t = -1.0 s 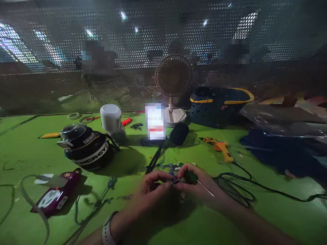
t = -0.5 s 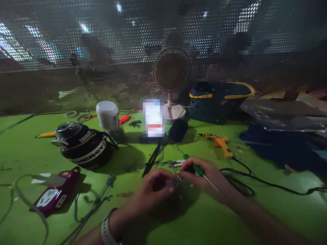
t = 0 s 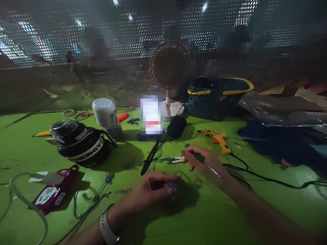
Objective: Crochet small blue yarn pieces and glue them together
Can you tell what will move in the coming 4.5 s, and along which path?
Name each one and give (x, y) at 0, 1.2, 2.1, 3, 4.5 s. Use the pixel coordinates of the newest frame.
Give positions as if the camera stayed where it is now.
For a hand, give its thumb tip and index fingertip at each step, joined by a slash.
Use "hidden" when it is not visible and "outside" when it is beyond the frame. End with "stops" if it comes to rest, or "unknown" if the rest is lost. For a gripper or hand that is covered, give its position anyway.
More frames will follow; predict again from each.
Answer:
green-handled crochet hook: (197, 155) (204, 178) (207, 177) (204, 174) (195, 186)
small blue crocheted piece: (173, 189) (166, 175) (167, 174) (166, 173) (164, 169)
left hand: (176, 192)/(180, 180) (167, 174)/(167, 169) (166, 174)/(166, 167) (164, 172)/(165, 165) (161, 170)/(163, 162)
right hand: (183, 152)/(183, 156) (182, 172)/(186, 189) (184, 170)/(188, 187) (184, 173)/(182, 172) (185, 185)/(175, 181)

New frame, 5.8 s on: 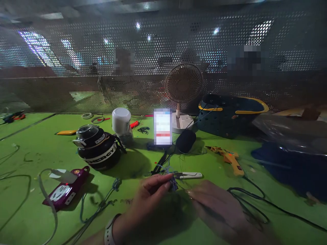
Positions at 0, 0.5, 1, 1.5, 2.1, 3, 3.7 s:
green-handled crochet hook: (208, 209) (208, 207) (205, 202) (207, 203) (213, 208) (203, 187) (196, 191)
small blue crocheted piece: (174, 184) (175, 184) (173, 186) (173, 186) (171, 195) (176, 183) (177, 184)
left hand: (170, 184)/(173, 176) (171, 184)/(173, 177) (171, 185)/(173, 178) (174, 190)/(175, 180) (175, 196)/(180, 190) (175, 193)/(182, 181) (175, 192)/(177, 175)
right hand: (194, 202)/(186, 196) (194, 203)/(186, 196) (194, 205)/(186, 195) (195, 206)/(186, 200) (197, 209)/(191, 206) (189, 183)/(190, 193) (182, 187)/(185, 193)

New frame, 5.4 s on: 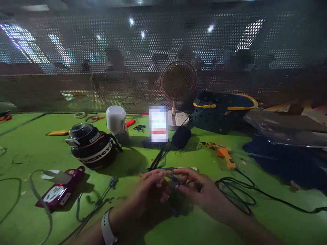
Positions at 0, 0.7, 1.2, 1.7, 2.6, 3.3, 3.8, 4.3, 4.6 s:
green-handled crochet hook: (194, 184) (195, 185) (196, 181) (197, 180) (193, 191) (206, 171) (201, 174) stops
left hand: (164, 172)/(171, 176) (172, 181)/(168, 189) (172, 179)/(169, 184) (174, 191)/(177, 183) (171, 178)/(170, 177) (173, 181)/(171, 182) (172, 179)/(172, 180) stops
right hand: (177, 188)/(172, 175) (176, 189)/(172, 167) (176, 183)/(173, 166) (177, 182)/(174, 165) (182, 170)/(180, 190) (214, 156)/(199, 165) (192, 168)/(194, 173) stops

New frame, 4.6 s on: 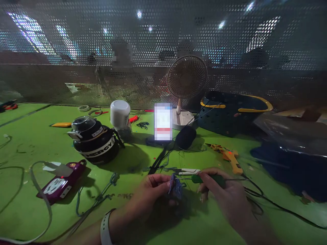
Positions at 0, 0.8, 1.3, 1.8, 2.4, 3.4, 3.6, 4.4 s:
green-handled crochet hook: (208, 179) (208, 179) (206, 178) (194, 178) (194, 176) (195, 176) (195, 176) hidden
small blue crocheted piece: (176, 188) (176, 189) (177, 191) (175, 191) (173, 185) (171, 179) stops
left hand: (174, 181)/(175, 184) (175, 183)/(175, 186) (175, 184)/(175, 189) (174, 184)/(174, 188) (170, 180)/(165, 177) (170, 177)/(166, 181) (169, 175)/(163, 181) (168, 175)/(163, 181)
right hand: (198, 171)/(200, 177) (199, 172)/(201, 178) (197, 172)/(198, 178) (196, 172)/(192, 175) (192, 170)/(191, 172) stops

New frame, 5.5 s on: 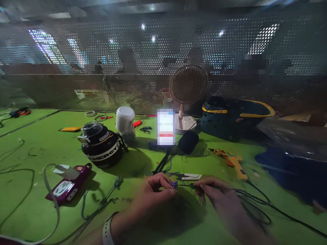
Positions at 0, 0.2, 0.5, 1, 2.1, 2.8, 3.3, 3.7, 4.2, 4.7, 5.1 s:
green-handled crochet hook: (205, 187) (207, 188) (211, 189) (212, 187) (205, 189) (205, 184) (203, 183) (200, 185) (200, 193) (198, 194) (204, 194)
left hand: (177, 191)/(170, 193) (176, 192)/(172, 194) (176, 191)/(172, 194) (177, 189)/(173, 193) (174, 190)/(169, 192) (174, 181)/(169, 185) (173, 181)/(168, 185) (176, 189)/(169, 187) (176, 188)/(171, 189) stops
right hand: (199, 185)/(197, 186) (201, 186)/(199, 188) (204, 187)/(201, 189) (205, 183)/(203, 185) (203, 183)/(197, 184) (204, 183)/(199, 184) (205, 180)/(201, 181) (200, 181)/(196, 182) (190, 193)/(191, 188) (188, 198)/(182, 183) (193, 195)/(190, 188)

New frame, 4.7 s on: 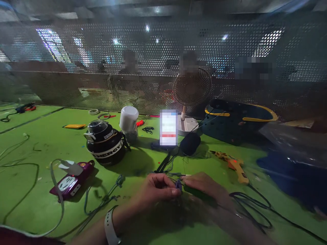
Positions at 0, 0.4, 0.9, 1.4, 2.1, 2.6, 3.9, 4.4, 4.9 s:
green-handled crochet hook: (200, 194) (207, 194) (216, 197) (218, 200) (218, 199) (213, 195) (206, 198) stops
small blue crocheted piece: (179, 187) (178, 188) (179, 193) (179, 203) (179, 215) (180, 213) (175, 182) (176, 183) (177, 184)
left hand: (180, 192)/(174, 191) (180, 190)/(174, 190) (183, 199)/(176, 198) (182, 207)/(178, 208) (182, 220)/(179, 213) (182, 218)/(177, 206) (178, 184)/(173, 185) (179, 185)/(174, 186) (179, 188)/(174, 188)
right hand: (190, 198)/(185, 183) (195, 195)/(193, 187) (198, 195)/(197, 197) (201, 198)/(203, 207) (203, 203)/(206, 207) (197, 200)/(200, 202) (196, 200)/(192, 196) stops

